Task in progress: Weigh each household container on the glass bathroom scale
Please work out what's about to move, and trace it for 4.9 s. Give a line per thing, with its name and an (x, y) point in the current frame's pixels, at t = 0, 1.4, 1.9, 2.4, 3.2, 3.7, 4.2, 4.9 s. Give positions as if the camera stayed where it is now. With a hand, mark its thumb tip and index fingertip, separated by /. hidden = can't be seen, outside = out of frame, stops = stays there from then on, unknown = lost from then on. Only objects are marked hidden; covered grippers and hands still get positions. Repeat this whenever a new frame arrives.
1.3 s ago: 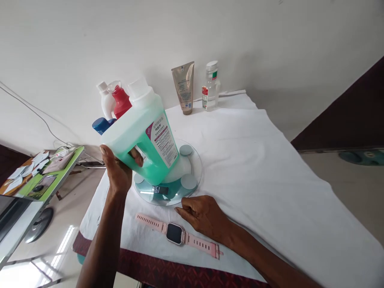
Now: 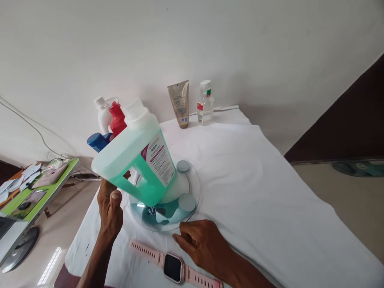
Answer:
green detergent jug: (142, 158) (155, 113) (152, 111) stops
gold squeeze tube: (179, 103) (179, 103) (179, 103) (180, 98) (145, 166) (143, 163) stops
left hand: (114, 190)/(126, 183) (148, 104)/(149, 112) (198, 101)/(177, 92) (192, 100)/(177, 97) (161, 171)/(141, 161) (116, 189)/(120, 185) (119, 210)/(118, 202) (140, 274)/(115, 228)

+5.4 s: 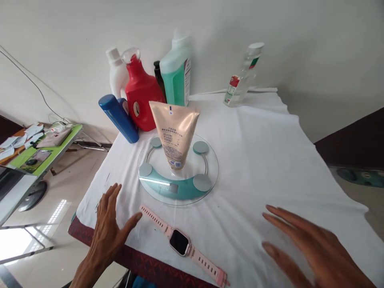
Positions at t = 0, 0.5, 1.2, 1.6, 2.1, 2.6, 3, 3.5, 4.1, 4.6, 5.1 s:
gold squeeze tube: (175, 134) (166, 133) (165, 96) (162, 93) (167, 94) stops
small clear bottle with white cap: (242, 77) (242, 77) (242, 77) (242, 77) (242, 77) (241, 67) (232, 57) (170, 138) (175, 144) stops
left hand: (135, 210)/(122, 183) (192, 151)/(169, 143) (185, 106)/(167, 102) (180, 107)/(162, 103) (219, 88)/(198, 66) (263, 71)/(240, 65) (258, 66)/(237, 64) (188, 144)/(174, 137) (128, 153)/(131, 156) (133, 159)/(133, 164) (142, 154)/(135, 149)
right hand: (266, 242)/(259, 212) (251, 140)/(231, 152) (235, 138)/(227, 156) (232, 140)/(228, 158) (235, 140)/(230, 156) (234, 140)/(229, 156) (236, 140)/(231, 155) (229, 141)/(223, 156) (228, 142)/(223, 156) (222, 144)/(219, 157) (222, 145)/(219, 157)

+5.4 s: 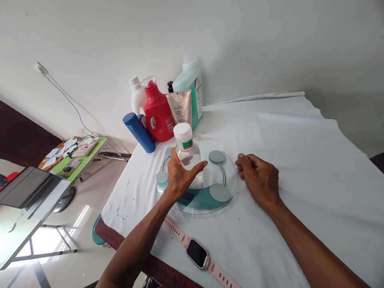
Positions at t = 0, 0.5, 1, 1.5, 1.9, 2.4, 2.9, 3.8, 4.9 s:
gold squeeze tube: (181, 108) (181, 108) (181, 108) (181, 108) (183, 113) (188, 122) (197, 133) (210, 129) (258, 71)
small clear bottle with white cap: (188, 152) (127, 147) (138, 147) (141, 151) stops
left hand: (207, 162)/(185, 148) (146, 150)/(134, 147) (154, 154)/(139, 150) (132, 159)/(135, 160) (129, 159)/(131, 157) (133, 159)/(136, 157) (133, 158)/(139, 159) (135, 158)/(141, 162) (135, 155)/(141, 162)
right hand: (239, 155)/(237, 168) (239, 155)/(237, 167) (238, 155)/(237, 167) (215, 137)/(224, 140) (175, 121)/(185, 119) (172, 140)/(184, 133) (181, 153)/(193, 145) (243, 166)/(249, 171) (241, 96)/(254, 90)

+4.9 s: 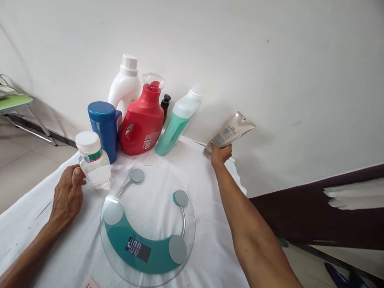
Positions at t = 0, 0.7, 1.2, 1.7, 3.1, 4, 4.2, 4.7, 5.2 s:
green detergent jug: (179, 122) (179, 122) (179, 130) (215, 149) (206, 166) (186, 192) (190, 191) (219, 142) (210, 133)
right hand: (210, 142)/(219, 143) (186, 135)/(190, 137) (182, 112)/(181, 131) (277, 154)/(243, 181) (227, 230)/(213, 240) (254, 245)/(213, 228) (227, 220)/(214, 240) (246, 135)/(236, 160) (227, 122)/(215, 135)

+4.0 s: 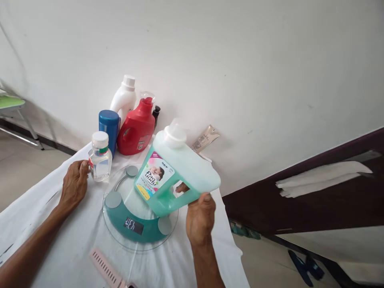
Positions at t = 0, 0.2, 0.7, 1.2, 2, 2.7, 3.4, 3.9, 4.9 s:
green detergent jug: (172, 172) (175, 170) (195, 141) (191, 136) (175, 136) stops
red detergent bottle: (137, 128) (137, 128) (137, 128) (137, 128) (138, 125) (151, 132) (175, 162) (162, 175) (161, 179)
pink smartwatch: (120, 282) (120, 282) (120, 282) (120, 282) (120, 282) (120, 282) (120, 282) (120, 282) (136, 273)
left hand: (85, 162)/(89, 167) (86, 160)/(88, 168) (87, 160)/(91, 168) (87, 160)/(91, 168) (84, 161)/(92, 166) (84, 161)/(92, 166) (83, 162)/(88, 169) (102, 197)/(94, 182) outside/(146, 258)
right hand: (206, 191)/(188, 191) (194, 180)/(189, 199) (211, 136)/(206, 153) (203, 128)/(195, 138) (129, 123)/(125, 131) (149, 126)/(152, 139) (192, 163)/(190, 179) (179, 179)/(183, 196) (216, 200)/(205, 198)

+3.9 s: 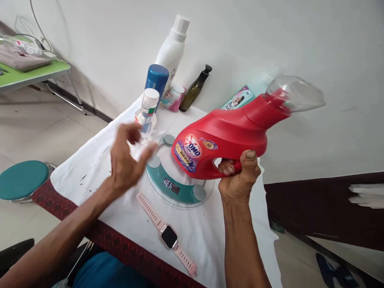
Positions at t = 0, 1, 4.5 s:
red detergent bottle: (228, 140) (241, 140) (241, 140)
pink smartwatch: (169, 236) (218, 222) (178, 221)
left hand: (159, 152)/(150, 138) (215, 254)/(210, 213) (169, 236)/(188, 240)
right hand: (249, 148)/(239, 169) (283, 181)/(261, 178) (139, 118)/(153, 113)

